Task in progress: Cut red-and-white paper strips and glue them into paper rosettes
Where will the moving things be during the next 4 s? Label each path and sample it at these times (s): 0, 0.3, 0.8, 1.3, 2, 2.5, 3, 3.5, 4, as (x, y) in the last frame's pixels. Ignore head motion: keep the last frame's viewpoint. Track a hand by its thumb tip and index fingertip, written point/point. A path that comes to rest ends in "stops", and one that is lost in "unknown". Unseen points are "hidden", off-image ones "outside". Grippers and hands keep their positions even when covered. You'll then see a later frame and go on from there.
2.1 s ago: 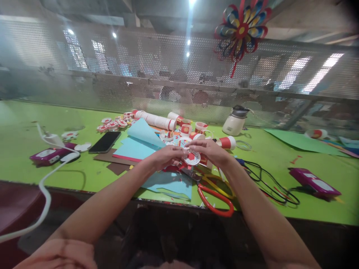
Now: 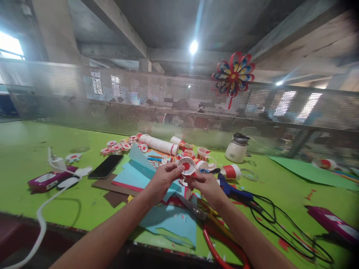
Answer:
red-and-white paper rosette: (187, 166) (187, 166) (188, 168) (188, 168) (183, 164) (184, 165) (187, 169) (187, 168) (192, 180)
left hand: (185, 167)/(187, 170) (185, 169)/(187, 171) (187, 169)/(188, 172) (186, 169)/(186, 172) (182, 165)/(182, 168) (183, 165)/(182, 169) (186, 170)/(184, 174) (185, 172)/(183, 172) (190, 183)/(187, 183)
right hand: (186, 182)/(186, 185) (187, 182)/(186, 184) (186, 182)/(185, 185) (186, 182)/(183, 183) (191, 171)/(187, 183) (186, 176)/(184, 186) (184, 184)/(183, 192) (182, 187)/(184, 194) (202, 167)/(199, 169)

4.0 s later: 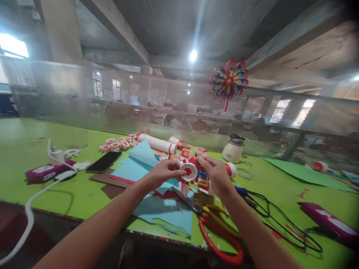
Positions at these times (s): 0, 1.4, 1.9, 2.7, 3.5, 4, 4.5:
red-and-white paper rosette: (188, 172) (190, 176) (182, 161) (176, 157) (184, 164) (173, 151) (170, 151)
left hand: (187, 173)/(184, 175) (189, 177)/(186, 179) (181, 161)/(182, 163) (173, 156)/(175, 157) (178, 163)/(181, 164) (167, 152)/(169, 152) (165, 152)/(166, 153)
right hand: (199, 159)/(195, 162) (193, 165)/(192, 166) (197, 157)/(191, 162) (186, 162)/(183, 165) (189, 164)/(186, 168) (194, 160)/(190, 170) (193, 160)/(193, 171)

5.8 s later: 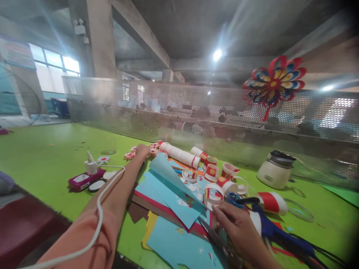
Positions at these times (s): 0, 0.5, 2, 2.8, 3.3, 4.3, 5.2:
left hand: (153, 143)/(151, 142) (152, 151)/(151, 150) (181, 205)/(182, 203) (181, 202)/(178, 204) (182, 203)/(179, 204) (180, 199)/(178, 201) (179, 199)/(178, 202)
right hand: (214, 207)/(218, 225) (215, 205)/(216, 217) outside outside outside outside (275, 185)/(279, 182)

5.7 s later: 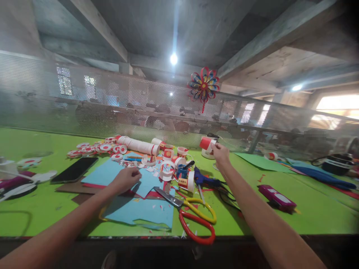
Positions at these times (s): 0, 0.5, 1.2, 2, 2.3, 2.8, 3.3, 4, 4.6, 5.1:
cut red-and-white paper cup: (208, 145) (167, 154) (170, 159) (167, 158) (167, 159) (167, 167) (189, 146) (189, 145) (168, 166) (168, 152)
cut red-and-white paper cup: (167, 170) (167, 170) (167, 170) (167, 170) (167, 170) (167, 170) (167, 170) (167, 170) (163, 176) (158, 165)
left hand: (141, 175)/(140, 179) (150, 149)/(157, 153) (162, 165)/(161, 152) (158, 164)/(158, 149) (159, 165)/(160, 151) (159, 162)/(158, 151) (126, 150)/(123, 148) (141, 159)/(140, 159) (160, 179)/(163, 172) (148, 163)/(153, 160)
right hand: (209, 141)/(208, 140) (174, 161)/(169, 160) (175, 170)/(171, 170) (176, 170)/(170, 169) (176, 169)/(171, 169) (173, 169)/(171, 165) (192, 153)/(193, 152) (192, 148)/(193, 149) (170, 156)/(170, 160) (172, 147)/(171, 149)

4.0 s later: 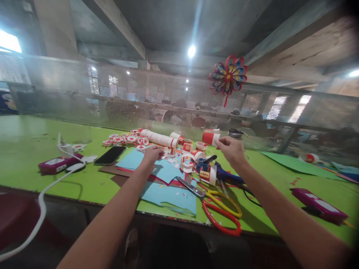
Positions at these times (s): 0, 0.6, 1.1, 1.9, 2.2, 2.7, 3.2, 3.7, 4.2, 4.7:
cut red-and-white paper cup: (211, 138) (188, 158) (190, 144) (188, 151) (189, 146) (194, 144) (185, 145) hidden hidden hidden
cut red-and-white paper cup: (188, 164) (183, 167) (178, 156) (175, 150) (174, 142) (169, 143) (167, 139) (176, 148) (180, 149) (183, 162)
left hand: (164, 149)/(163, 150) (181, 170)/(184, 163) (171, 154)/(175, 151) (172, 152)/(177, 152) (173, 147)/(167, 142) (166, 142)/(157, 133) (167, 144)/(159, 129) (176, 150)/(173, 140) (173, 143)/(173, 146) (183, 157)/(185, 157)
right hand: (215, 141)/(216, 143) (191, 149)/(191, 152) (195, 139)/(194, 141) (193, 147)/(193, 149) (197, 151)/(196, 151) (203, 145)/(202, 144) (184, 150)/(182, 148) (184, 146)/(181, 147) (188, 144)/(185, 146) (180, 156)/(178, 160)

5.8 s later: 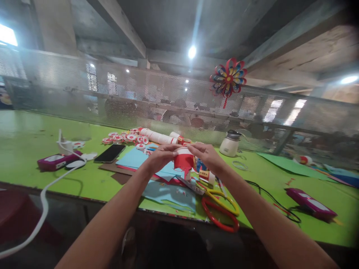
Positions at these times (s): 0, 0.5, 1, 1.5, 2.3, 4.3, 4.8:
cut red-and-white paper cup: (184, 159) (183, 150) (175, 147) (165, 139) (164, 132) (173, 143) (174, 143)
scissors with red and yellow handles: (208, 196) (208, 196) (208, 196) (206, 196) (198, 183) hidden (189, 181)
left hand: (178, 154)/(184, 149) (169, 139)/(171, 156) (174, 146)/(175, 146) (161, 139)/(160, 137) (164, 135)/(163, 135) (175, 146)/(175, 145) (174, 147)/(176, 146)
right hand: (188, 149)/(183, 150) (190, 142)/(188, 146) (183, 142)/(180, 147) (220, 210)/(208, 203) (193, 187)/(195, 187) unknown

